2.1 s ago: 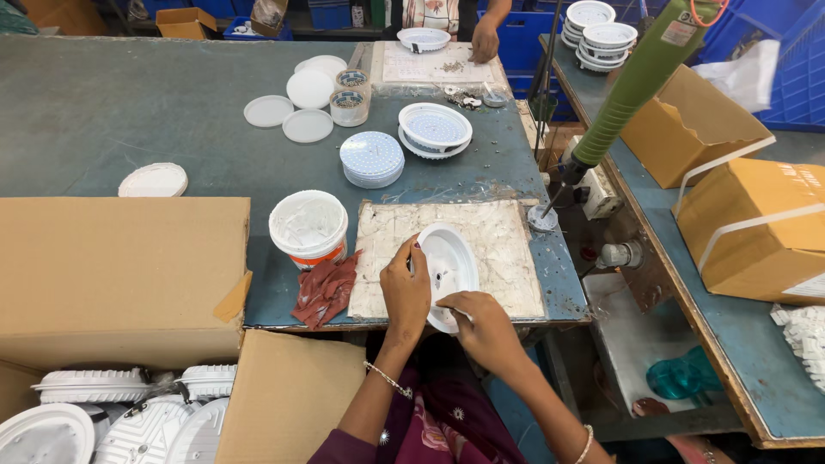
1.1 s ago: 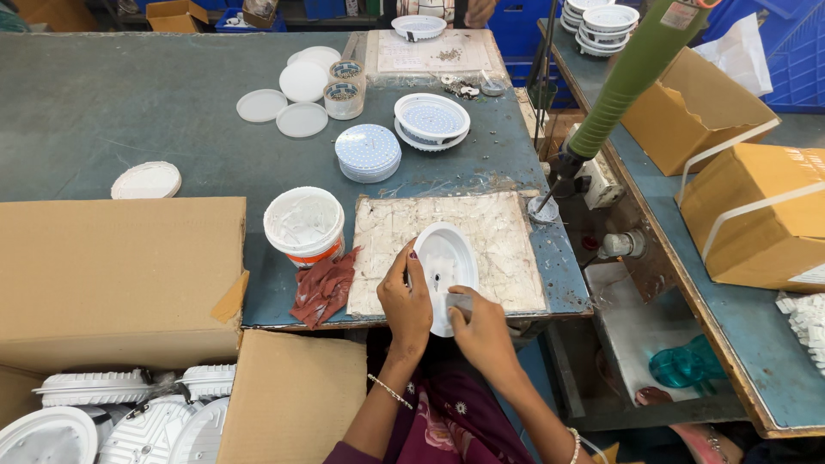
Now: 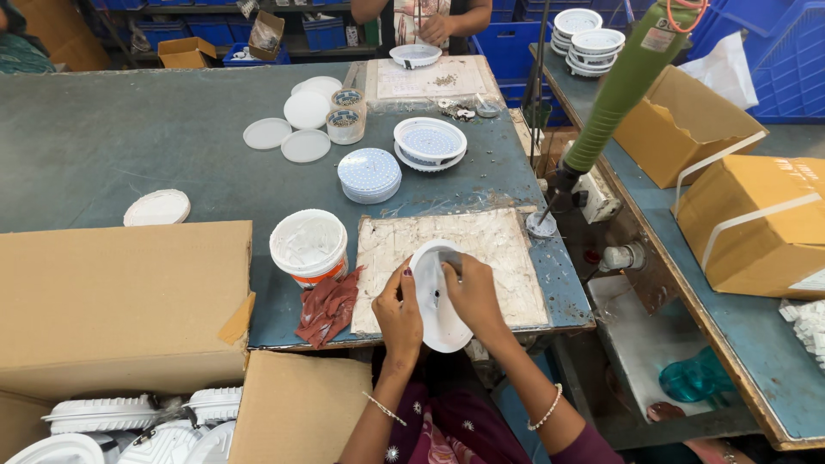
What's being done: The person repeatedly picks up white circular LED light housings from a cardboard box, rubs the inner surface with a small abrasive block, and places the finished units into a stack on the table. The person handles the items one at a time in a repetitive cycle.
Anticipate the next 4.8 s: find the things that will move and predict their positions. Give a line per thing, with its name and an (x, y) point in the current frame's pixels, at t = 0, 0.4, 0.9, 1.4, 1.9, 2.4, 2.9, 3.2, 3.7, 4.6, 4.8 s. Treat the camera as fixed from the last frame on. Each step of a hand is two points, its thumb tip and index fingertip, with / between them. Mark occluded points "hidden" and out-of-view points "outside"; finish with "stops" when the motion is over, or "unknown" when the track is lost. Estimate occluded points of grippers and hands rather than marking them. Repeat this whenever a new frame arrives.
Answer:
white round light housing: (441, 295) (445, 293) (443, 293) (442, 293) (442, 294) (444, 291) (442, 287) (442, 285) (443, 291) (436, 270) (436, 270)
flat gray metal scraper: (450, 263) (441, 331) (460, 296) (454, 265) (454, 282) (474, 313) (440, 299) (431, 310) (468, 268) (494, 256) (494, 258)
left hand: (407, 273)/(411, 258) (407, 266)/(411, 255) (406, 264)/(411, 253) (408, 264)/(411, 253) (409, 263)/(413, 253) (409, 260)/(413, 251) (407, 258)/(412, 249) (406, 259)/(412, 251) (409, 259)/(414, 252) (395, 172)/(356, 160) (398, 175)/(349, 159)
right hand: (444, 264)/(443, 259) (456, 334)/(426, 317) (470, 303)/(461, 288) (457, 269)/(446, 255) (453, 289)/(440, 277) (472, 320)/(460, 307) (435, 303)/(428, 288) (440, 319)/(422, 306) (467, 273)/(460, 261) (494, 257)/(487, 250) (493, 256)/(485, 250)

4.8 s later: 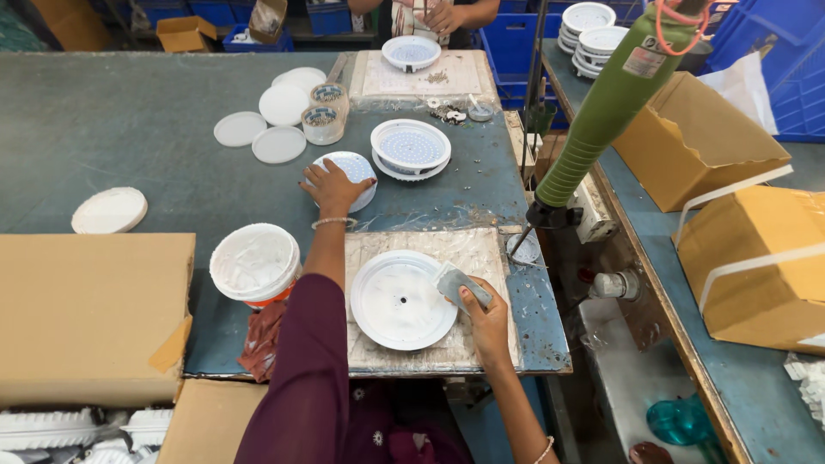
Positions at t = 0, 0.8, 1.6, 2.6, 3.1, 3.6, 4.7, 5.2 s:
round LED circuit board: (342, 177) (367, 189) (384, 349) (393, 347) (414, 338) (410, 350) (395, 350) (391, 376)
flat gray metal scraper: (463, 289) (461, 287) (385, 361) (447, 346) (461, 340) (458, 347) (442, 359) (443, 373)
left hand: (375, 182)/(323, 161) (347, 192)/(367, 173) (340, 364)/(390, 326) (340, 342)/(380, 321) (368, 359)/(379, 346) (365, 354)/(378, 354) (349, 323)/(351, 300) (393, 324)/(403, 317)
right hand: (461, 288)/(455, 279) (464, 286)/(460, 276) (414, 412)/(391, 366) (461, 346)/(449, 332) (473, 343)/(467, 332) (469, 350)/(464, 336) (451, 358)/(442, 356) (450, 370)/(440, 368)

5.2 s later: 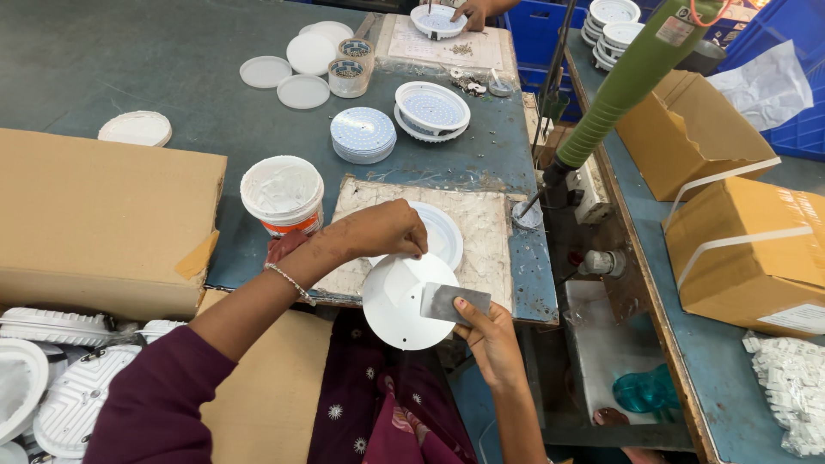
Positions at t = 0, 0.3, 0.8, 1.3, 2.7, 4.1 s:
round LED circuit board: (410, 300) (408, 306) (410, 306) (430, 300) (379, 314) (327, 284)
flat gray metal scraper: (455, 304) (454, 305) (455, 306) (474, 305) (500, 288) (470, 261)
left hand: (414, 256)/(423, 252) (411, 263)/(415, 258) (410, 257)/(416, 253) (377, 209)/(384, 183) (327, 303)/(387, 278) (274, 283)/(326, 245)
right hand: (462, 302)/(452, 301) (460, 304)/(449, 303) (461, 304)/(451, 304) (481, 301)/(471, 296) (506, 286)/(500, 275) (473, 263)/(471, 256)

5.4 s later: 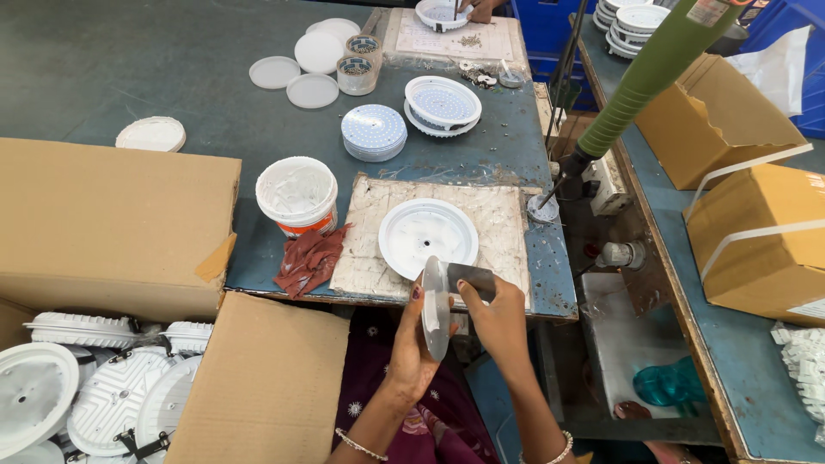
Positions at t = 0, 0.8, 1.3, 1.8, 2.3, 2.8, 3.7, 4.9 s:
round LED circuit board: (434, 308) (442, 311) (438, 307) (437, 308) (434, 309) (433, 296) (425, 274) (429, 280)
flat gray metal scraper: (468, 281) (470, 288) (471, 329) (466, 340) (471, 298) (486, 304) (471, 267) (464, 300)
left hand: (413, 292)/(433, 274) (421, 293)/(439, 275) (414, 278)/(448, 276) (405, 266)/(449, 271) (395, 272)/(448, 274) (398, 270)/(438, 261) (422, 288)/(405, 242) (392, 261)/(437, 248)
right hand: (461, 285)/(462, 276) (462, 289)/(462, 274) (455, 326)/(450, 303) (468, 345)/(448, 324) (477, 304)/(463, 284) (477, 306)/(473, 291) (460, 275)/(462, 265) (462, 305)/(450, 286)

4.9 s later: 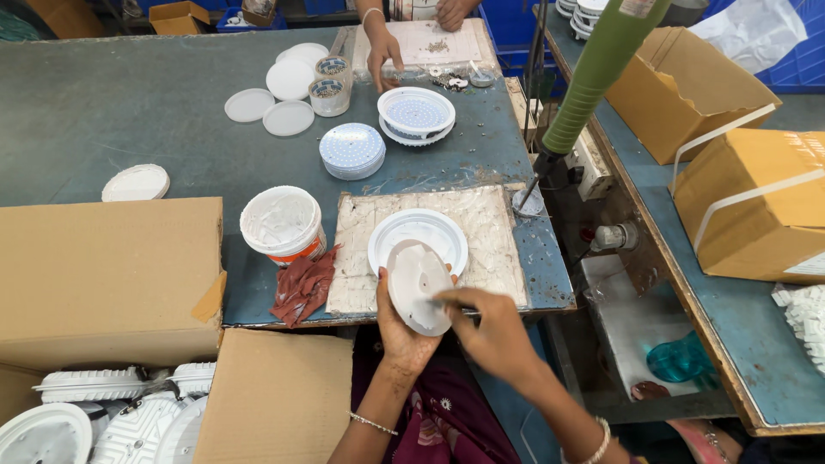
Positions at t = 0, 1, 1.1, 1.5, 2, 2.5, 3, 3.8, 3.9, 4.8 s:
round LED circuit board: (420, 287) (418, 238) (421, 243) (417, 252) stops
flat gray metal scraper: (454, 305) (500, 232) stops
left hand: (379, 273)/(424, 255) (447, 258)/(425, 216) (453, 263)/(432, 221) (389, 260)/(368, 252) (400, 246)/(389, 221) (413, 242)/(416, 224) (413, 242)/(414, 225) (414, 242)/(413, 230) (414, 241)/(411, 228) (382, 259)/(360, 249)
right hand: (452, 310)/(439, 293) (501, 233)/(500, 221) (503, 234)/(502, 224) (508, 233)/(506, 226) (508, 231)/(501, 233) stops

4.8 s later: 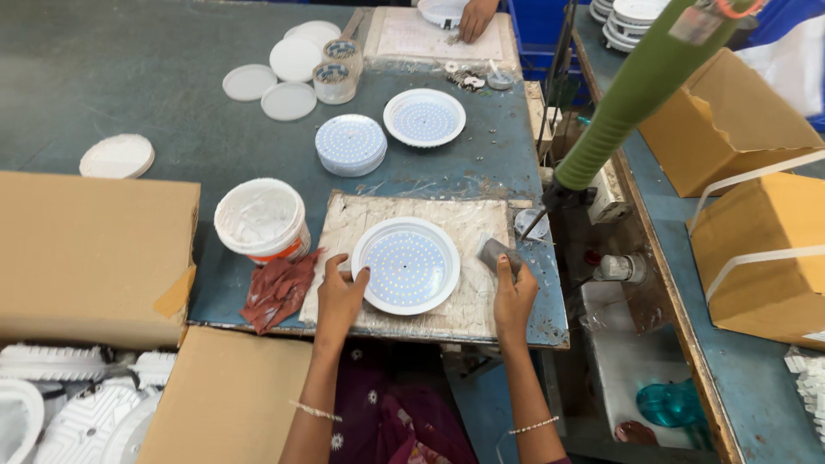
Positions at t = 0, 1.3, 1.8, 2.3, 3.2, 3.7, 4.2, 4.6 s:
white round light housing: (405, 266) (425, 293) stops
round LED circuit board: (405, 267) (425, 294) stops
flat gray metal scraper: (500, 258) (458, 250) stops
left hand: (366, 272)/(345, 258) (390, 287)/(388, 267) stops
right hand: (503, 256)/(497, 259) (455, 250)/(459, 248) stops

